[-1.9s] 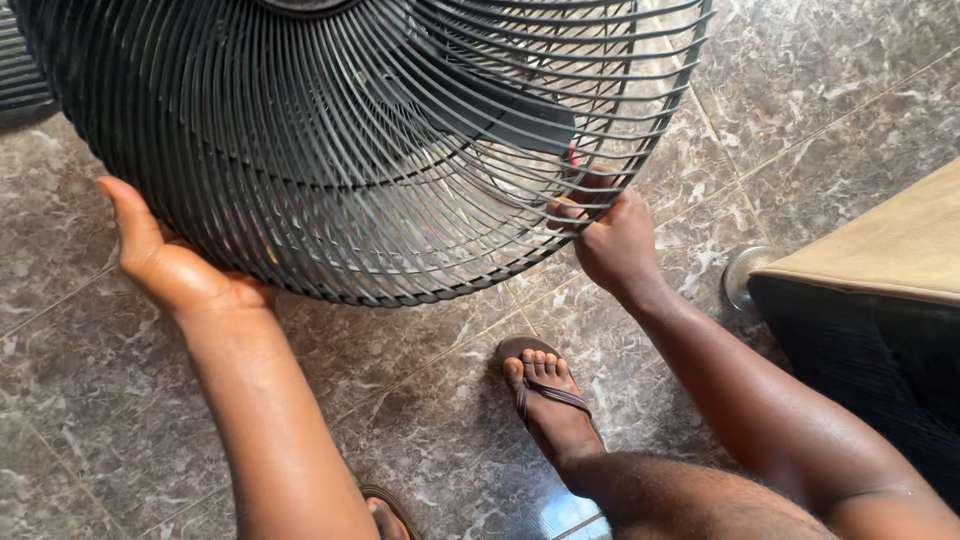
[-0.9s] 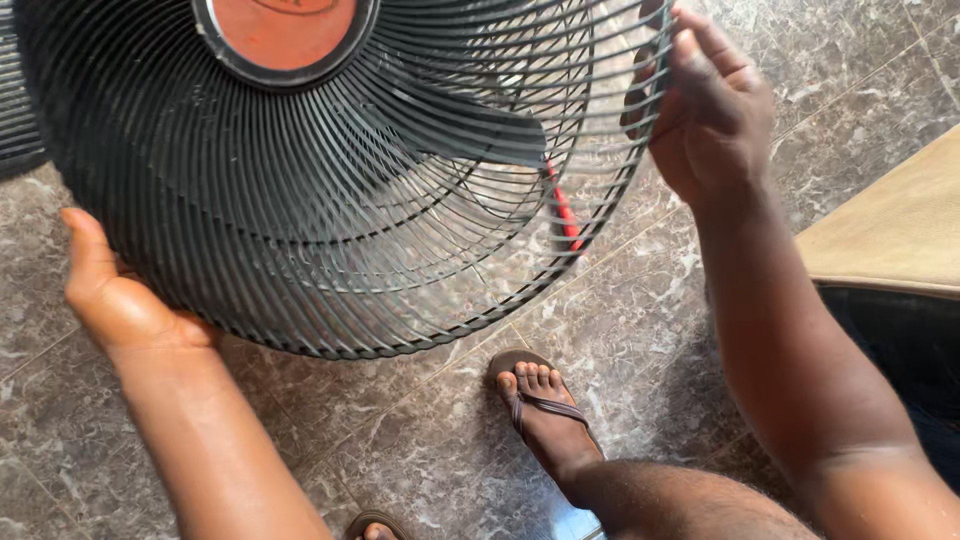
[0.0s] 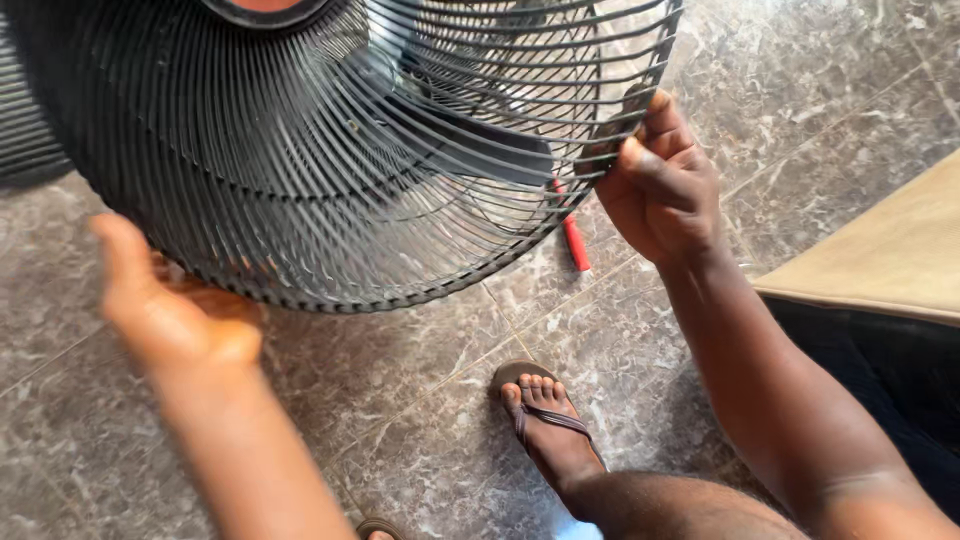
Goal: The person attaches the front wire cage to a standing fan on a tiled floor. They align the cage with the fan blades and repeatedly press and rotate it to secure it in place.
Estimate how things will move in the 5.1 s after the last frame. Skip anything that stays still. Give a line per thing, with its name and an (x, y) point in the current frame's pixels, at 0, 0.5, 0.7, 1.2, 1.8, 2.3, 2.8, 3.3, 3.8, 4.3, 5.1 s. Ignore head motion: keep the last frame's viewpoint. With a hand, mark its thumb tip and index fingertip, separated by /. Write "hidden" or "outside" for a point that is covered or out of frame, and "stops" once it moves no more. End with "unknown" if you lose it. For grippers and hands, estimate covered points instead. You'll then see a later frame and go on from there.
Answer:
black front wire cage with orange badge: (330, 112) (336, 139) (330, 136) (322, 148) (328, 163) (269, 165) (270, 159) (319, 163) (316, 169) (325, 163) (326, 158)
fan head with blades, rear cage and metal pole: (357, 120) (357, 120) (357, 120) (357, 120) (357, 120) (357, 120) (363, 155) (354, 151) stops
left hand: (91, 236)/(156, 212) (110, 206)/(143, 189) (107, 208)/(126, 195) (97, 199)/(132, 186) (124, 206)/(160, 230) (65, 233)/(89, 228) (48, 247)/(78, 220) (91, 252)/(98, 222) (87, 245)/(109, 207) (78, 210)/(139, 198) (102, 206)/(164, 252)
right hand: (633, 152)/(629, 113) (655, 64)/(627, 32) (618, 85)/(620, 30) (586, 137)/(627, 61) (584, 117)/(603, 55) (636, 97)/(640, 87) (536, 236)/(558, 227) (648, 101)/(631, 107) (583, 98)/(597, 61) (580, 126)/(615, 58) (573, 123)/(602, 54)

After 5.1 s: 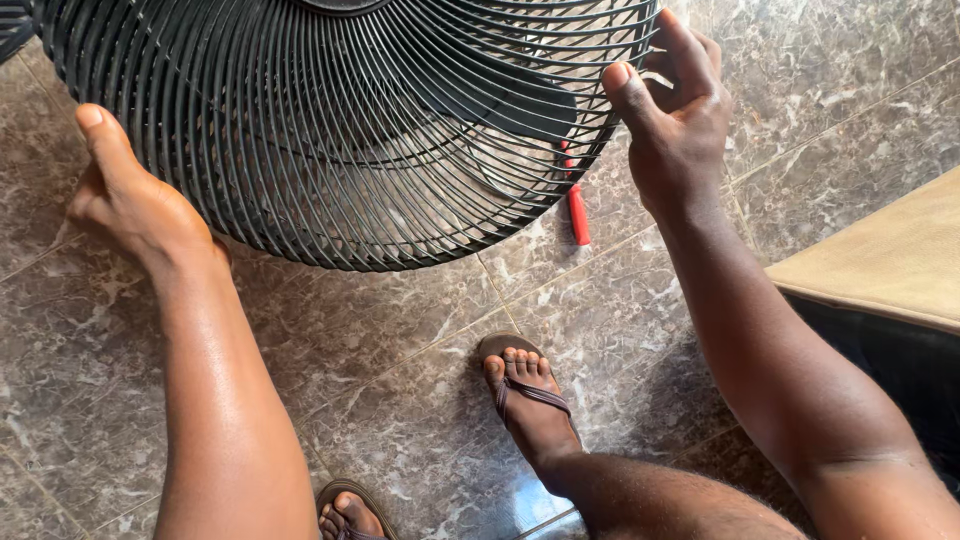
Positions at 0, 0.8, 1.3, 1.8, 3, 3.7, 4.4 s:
black front wire cage with orange badge: (342, 93) (345, 92) (353, 85) (339, 88) (350, 74) (336, 101) (328, 111)
fan head with blades, rear cage and metal pole: (372, 90) (372, 90) (372, 90) (360, 85) (372, 85) (364, 102) (357, 102)
left hand: (92, 122)/(158, 182) (105, 130)/(166, 135) (132, 139)/(151, 148) (130, 150)/(140, 145) (170, 189)/(173, 201) (150, 186)/(151, 188) (85, 155)/(88, 150)
right hand: (612, 80)/(650, 8) (619, 55)/(656, 0) (618, 56)/(653, 3) (612, 91)/(640, 36) (589, 107)/(650, 48) (587, 101)/(652, 53) (567, 125)/(633, 63)

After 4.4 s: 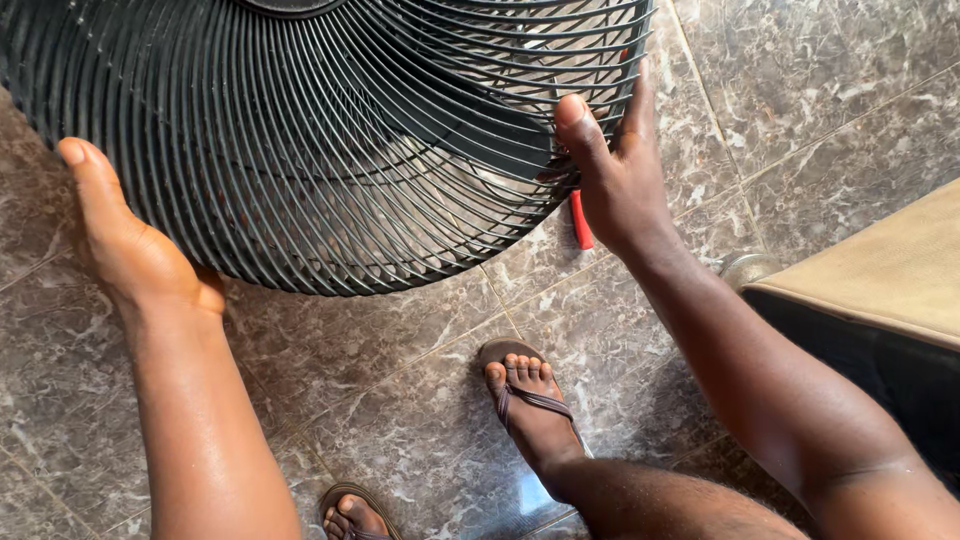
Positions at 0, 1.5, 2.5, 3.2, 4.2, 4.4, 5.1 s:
black front wire cage with orange badge: (322, 102) (315, 111) (310, 123) (304, 133) (308, 134) (312, 133) (329, 137)
fan head with blades, rear cage and metal pole: (353, 93) (344, 96) (346, 104) (342, 114) (346, 116) (349, 114) (361, 117)
left hand: (69, 149)/(76, 142) (42, 150)/(43, 140) (28, 150)/(42, 124) (13, 153)/(40, 105) (42, 162)/(75, 118) (48, 161)/(88, 118) (104, 171)/(135, 194)
right hand: (573, 117)/(642, 51) (550, 114)/(623, 42) (538, 136)/(623, 71) (542, 139)/(608, 64) (543, 140)/(607, 76) (550, 129)/(631, 78) (550, 136)/(599, 71)

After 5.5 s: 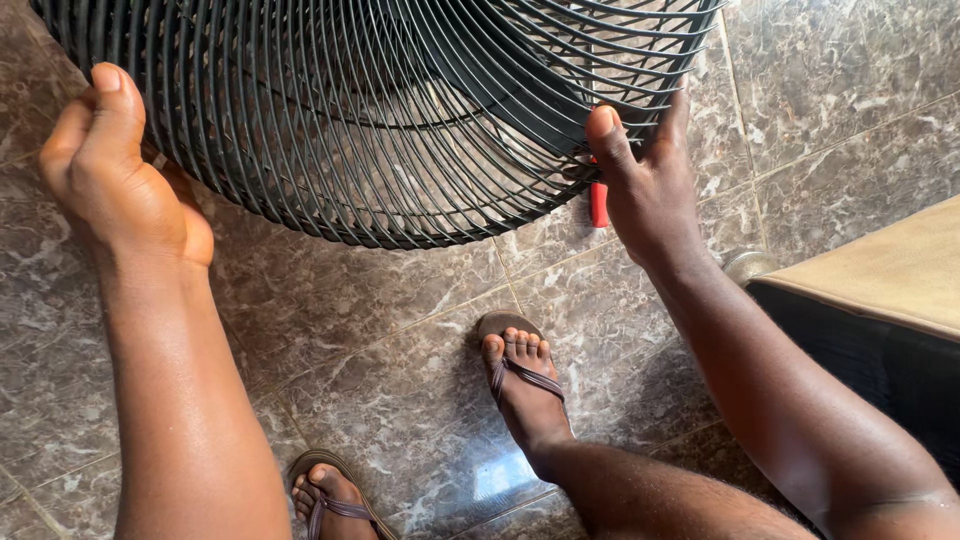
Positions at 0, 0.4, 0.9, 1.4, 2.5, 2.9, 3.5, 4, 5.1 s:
black front wire cage with orange badge: (375, 90) (375, 92) (374, 92) (382, 82) (402, 15) outside outside outside outside
fan head with blades, rear cage and metal pole: (405, 75) (411, 75) (411, 75) (414, 70) (408, 22) (447, 5) outside outside (486, 24)
left hand: (106, 77)/(143, 126) (97, 72)/(124, 152) (100, 80)/(138, 133) (120, 85)/(151, 123) (151, 86)/(190, 116) outside/(129, 50) outside (185, 83)/(191, 77) outside
right hand: (605, 129)/(676, 74) (614, 124)/(667, 62) (623, 116)/(667, 59) (622, 107)/(683, 70) (649, 43)/(672, 9) outside outside (667, 38)/(698, 4) (704, 15)/outside

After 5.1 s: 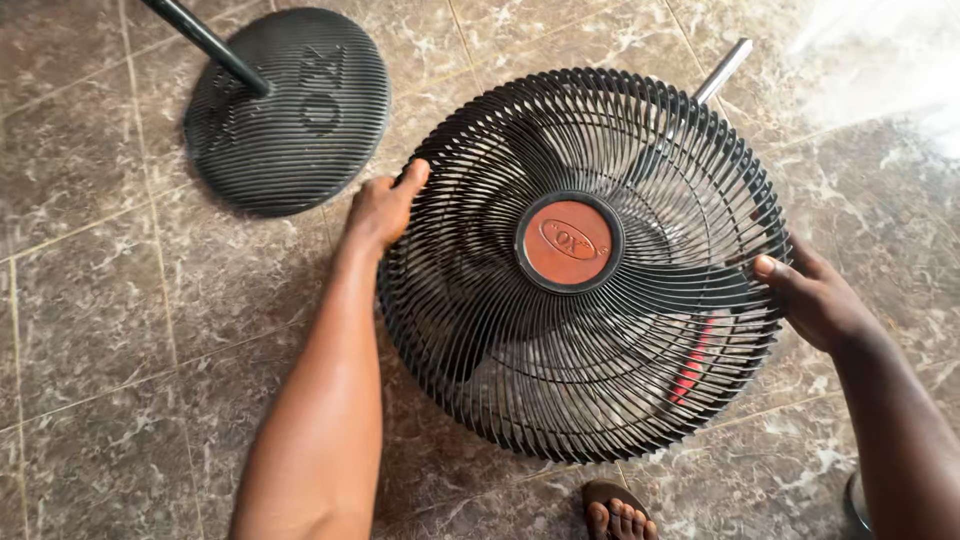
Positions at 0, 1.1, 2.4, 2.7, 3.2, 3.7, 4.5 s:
black front wire cage with orange badge: (576, 255) (564, 258) (537, 224) (533, 225) (541, 226) (532, 239) (532, 249)
fan head with blades, rear cage and metal pole: (585, 270) (578, 274) (559, 243) (558, 242) (573, 243) (567, 266) (570, 282)
left hand: (425, 164)/(397, 191) (370, 246)/(378, 288) (376, 326)/(365, 336) (386, 326)/(372, 337) (389, 313)/(373, 317) (379, 293)/(367, 308) (371, 250)/(352, 273)
right hand: (761, 264)/(753, 226) (749, 266)/(750, 222) (724, 313)/(733, 283) (771, 260)/(748, 239) (749, 289)/(730, 269) (730, 219)/(726, 201) (736, 214)/(761, 203)

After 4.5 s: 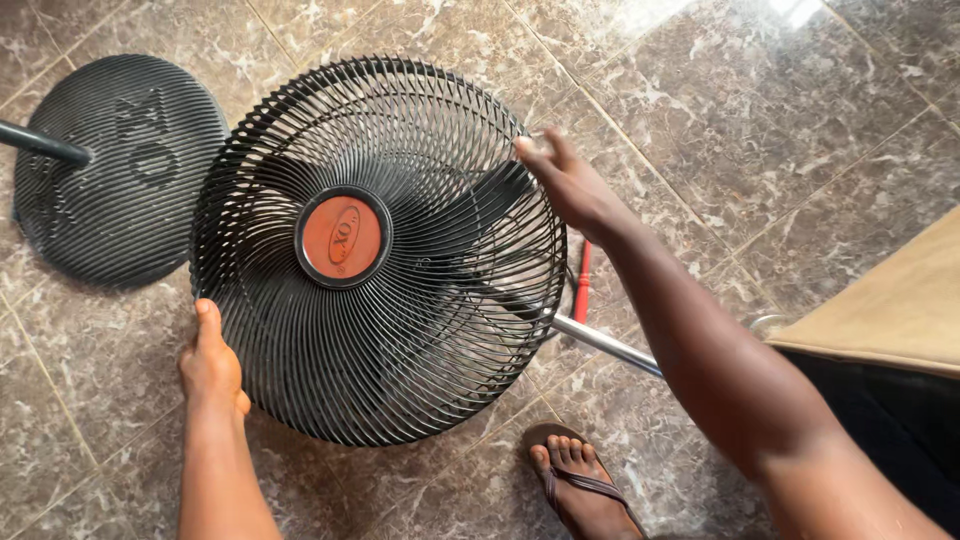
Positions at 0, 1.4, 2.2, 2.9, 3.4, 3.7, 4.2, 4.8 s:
left hand: (204, 299)/(211, 324) (205, 289)/(213, 320) (212, 294)/(226, 305) (211, 286)/(223, 296) (209, 284)/(223, 307) (207, 283)/(219, 317) (212, 281)/(226, 307) (208, 277)/(220, 293)
right hand: (523, 152)/(558, 131) (554, 190)/(543, 172) (548, 184)/(537, 173) (551, 188)/(535, 156) (553, 183)/(542, 155) (549, 188)/(538, 161) (534, 200)/(538, 155) (540, 211)/(537, 152)

